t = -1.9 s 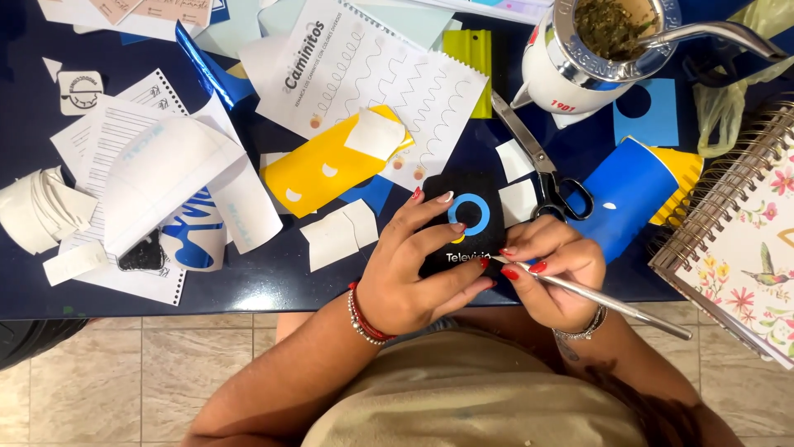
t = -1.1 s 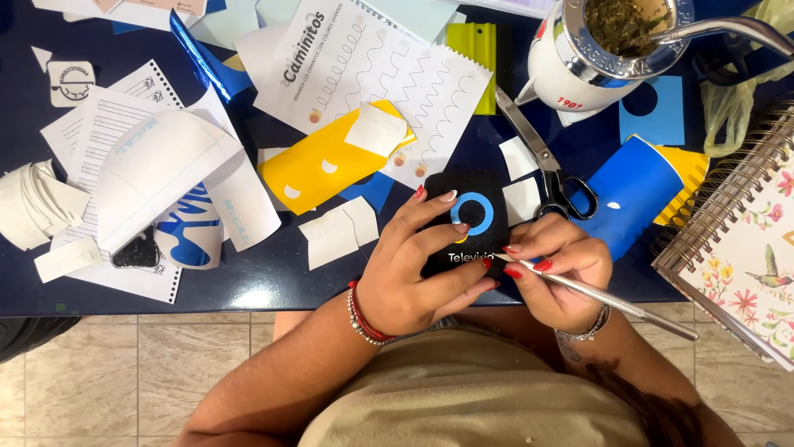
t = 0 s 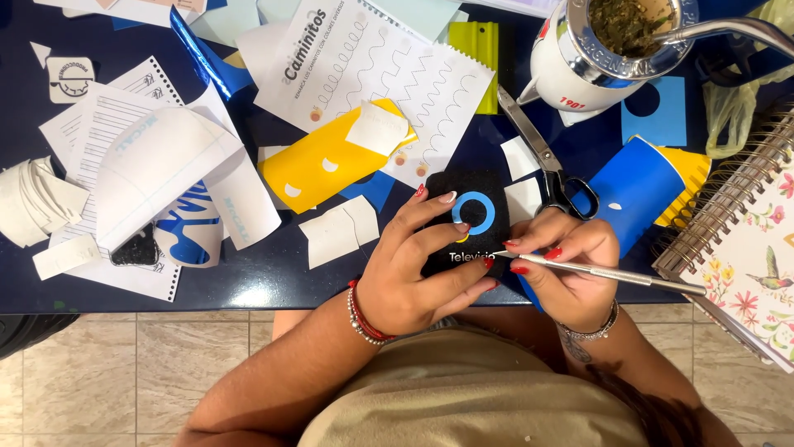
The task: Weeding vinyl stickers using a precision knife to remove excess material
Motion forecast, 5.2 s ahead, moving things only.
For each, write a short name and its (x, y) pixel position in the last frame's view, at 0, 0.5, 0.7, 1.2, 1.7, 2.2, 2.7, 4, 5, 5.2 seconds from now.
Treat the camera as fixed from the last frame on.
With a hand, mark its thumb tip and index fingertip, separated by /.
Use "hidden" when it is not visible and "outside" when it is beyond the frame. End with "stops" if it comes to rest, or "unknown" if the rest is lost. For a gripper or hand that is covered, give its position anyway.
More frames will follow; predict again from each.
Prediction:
silver precision knife: (600, 271) (601, 271) (604, 267) (615, 267) (602, 276) (601, 278) (604, 281) (599, 286) (630, 274) (639, 267)
left hand: (493, 285)/(482, 267) (494, 285)/(487, 259) (495, 284)/(487, 258) (494, 283)/(480, 256) (491, 282)/(475, 253) (491, 282)/(473, 253) (492, 282)/(472, 253) (491, 282)/(473, 253) (496, 288)/(471, 252) (474, 281)/(443, 232)
right hand: (519, 260)/(558, 259) (518, 259)/(558, 257) (522, 257)/(562, 253) (534, 258)/(575, 252) (519, 259)/(560, 258) (518, 261)/(559, 260) (521, 261)/(564, 261) (517, 261)/(561, 265) (554, 246)/(599, 250) (563, 239)/(606, 246)

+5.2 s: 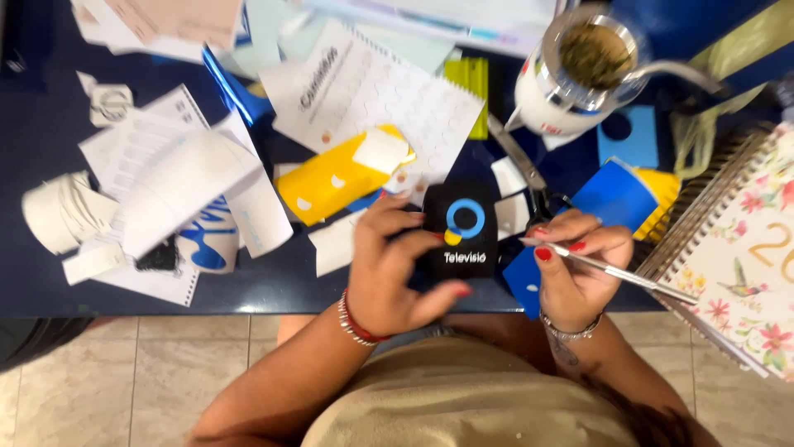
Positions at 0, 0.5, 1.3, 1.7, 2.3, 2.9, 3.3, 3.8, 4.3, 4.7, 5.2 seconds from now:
silver precision knife: (608, 268) (609, 259) (674, 332) (672, 377) (685, 411) (686, 419) (683, 420) (682, 418) (671, 376) (659, 354) (661, 359)
small white vinyl piece: (381, 150) (365, 131) (456, 268) (453, 324) (446, 346) (450, 349) (450, 343) (448, 342) (451, 329) (452, 310) (451, 309)
left hand: (464, 279)/(436, 237) (390, 156)/(344, 132) (473, 276)/(465, 244) (476, 333)/(456, 297) (487, 361)/(458, 323) (491, 367)/(455, 312) (493, 368)/(450, 293) (492, 367)/(453, 291) (489, 356)/(454, 288) (478, 331)/(448, 275) (478, 327)/(444, 272)
right hand: (543, 246)/(579, 251) (542, 233)/(576, 246) (561, 299)/(617, 300) (552, 333)/(615, 342) (549, 363)/(618, 370) (546, 371)/(619, 380) (545, 373)/(619, 380) (545, 372)/(617, 379) (542, 350)/(617, 350) (536, 337)/(607, 333) (546, 339)/(615, 336)

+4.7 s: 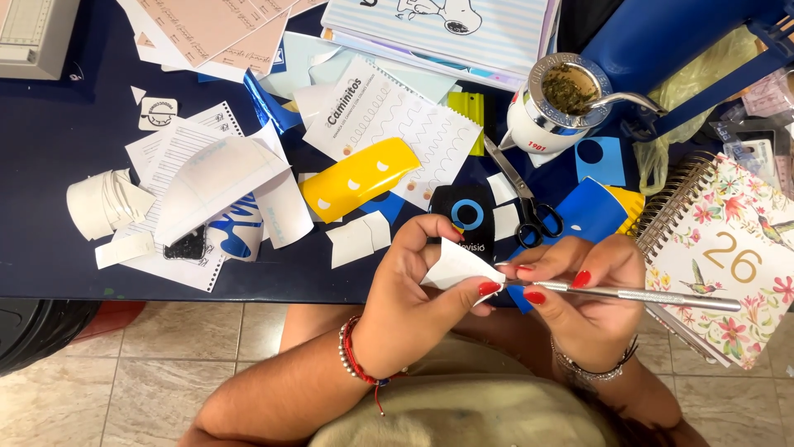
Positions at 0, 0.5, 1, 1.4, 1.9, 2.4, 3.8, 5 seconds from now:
silver precision knife: (623, 293) (624, 295) (610, 277) (596, 258) (598, 257) (596, 250) (604, 304) (605, 305)
small white vinyl piece: (463, 267) (462, 265) (458, 250) (451, 240) (454, 246) (461, 245) (466, 248) (467, 250)
left hand: (484, 283)/(458, 242) (484, 280)/(456, 239) (481, 260)/(452, 225) (476, 250)/(445, 217) (479, 259)/(447, 226) (485, 261)/(454, 224) (488, 268)/(450, 231) (490, 270)/(454, 233)
right hand: (530, 292)/(584, 280) (537, 290)/(590, 282) (525, 273)/(574, 261) (522, 260)/(562, 248) (524, 258)/(567, 247) (533, 256)/(568, 245) (528, 275)/(584, 283) (531, 276)/(586, 283)

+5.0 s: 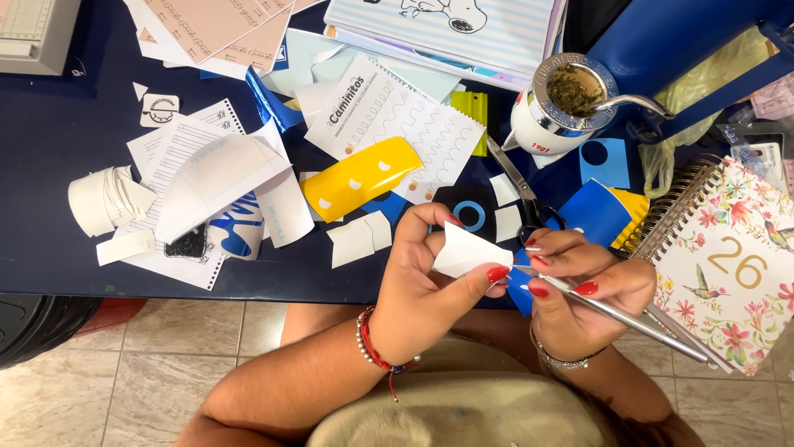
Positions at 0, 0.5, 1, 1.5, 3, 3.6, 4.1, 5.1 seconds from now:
silver precision knife: (610, 310) (605, 318) (601, 316) (582, 318) (582, 307) (585, 303) (582, 288) (581, 278)
small white vinyl piece: (470, 252) (469, 255) (472, 260) (473, 260) (467, 266) stops
right hand: (535, 280)/(591, 288) (536, 286)/(595, 296) (535, 283)/(594, 295) (524, 283)/(577, 298) (511, 288)/(569, 292) (514, 287)/(570, 289) (519, 285)/(565, 276) (522, 286)/(564, 272)

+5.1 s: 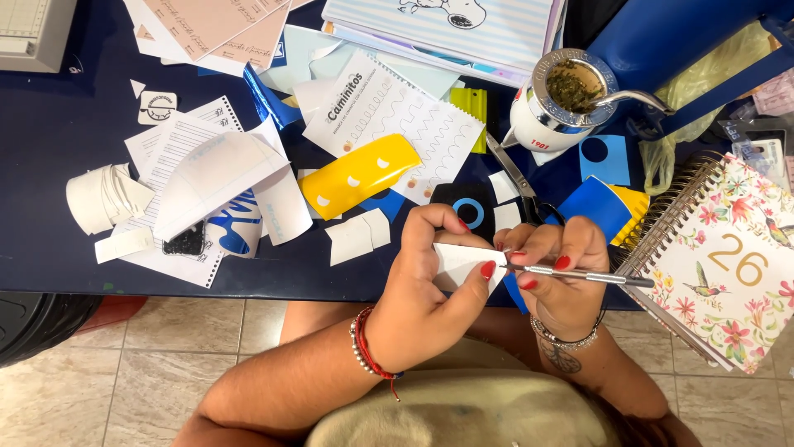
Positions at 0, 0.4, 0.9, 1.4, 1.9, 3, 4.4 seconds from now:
silver precision knife: (581, 274) (617, 270) (575, 271) (579, 264) (579, 263) (574, 262) (576, 256)
small white vinyl piece: (468, 266) (464, 261) (485, 266) (487, 266) (487, 267) (487, 265) hidden
left hand: (487, 268)/(463, 235) (483, 265)/(459, 232) (483, 260)/(497, 249) (486, 259)/(496, 249) (485, 260)/(494, 253) (481, 259)/(494, 256) (488, 264)/(508, 262)
right hand: (521, 282)/(564, 269) (586, 264)/(585, 260) (514, 262)/(501, 255) (506, 257)/(503, 253) (507, 257)/(504, 251) (512, 258)/(505, 255) (513, 259)/(508, 258)

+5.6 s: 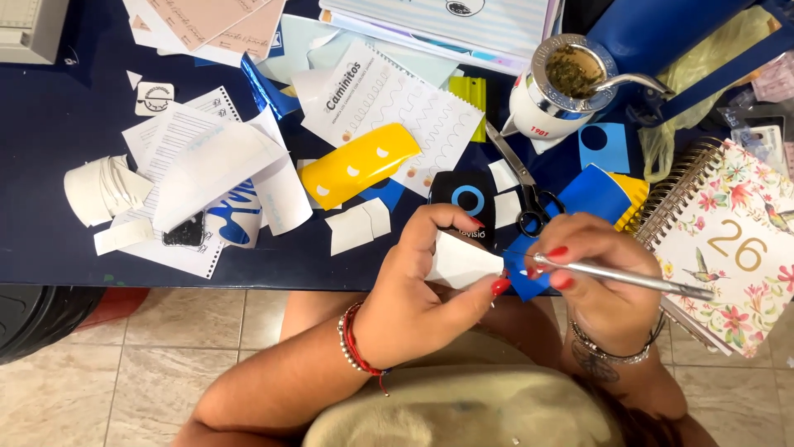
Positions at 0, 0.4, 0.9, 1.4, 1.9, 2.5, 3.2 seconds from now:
silver precision knife: (618, 274) (641, 274) (635, 268) (621, 259) (627, 279) (627, 267) (588, 220)
small white vinyl piece: (463, 262) (463, 268) (464, 272) (462, 268) (460, 257) (462, 251) (398, 183)
left hand: (499, 285)/(475, 231) (486, 287)/(473, 237) (492, 293)/(479, 238) (498, 285)/(480, 241) (493, 272)/(457, 250) (494, 275)/(450, 239) (432, 192)/(371, 176)
right hand: (552, 278)/(553, 262) (556, 279)/(569, 272) (552, 277)/(563, 270) (546, 271)/(554, 266) (543, 276)/(557, 271) (546, 271)/(558, 265) (541, 231)/(552, 217)

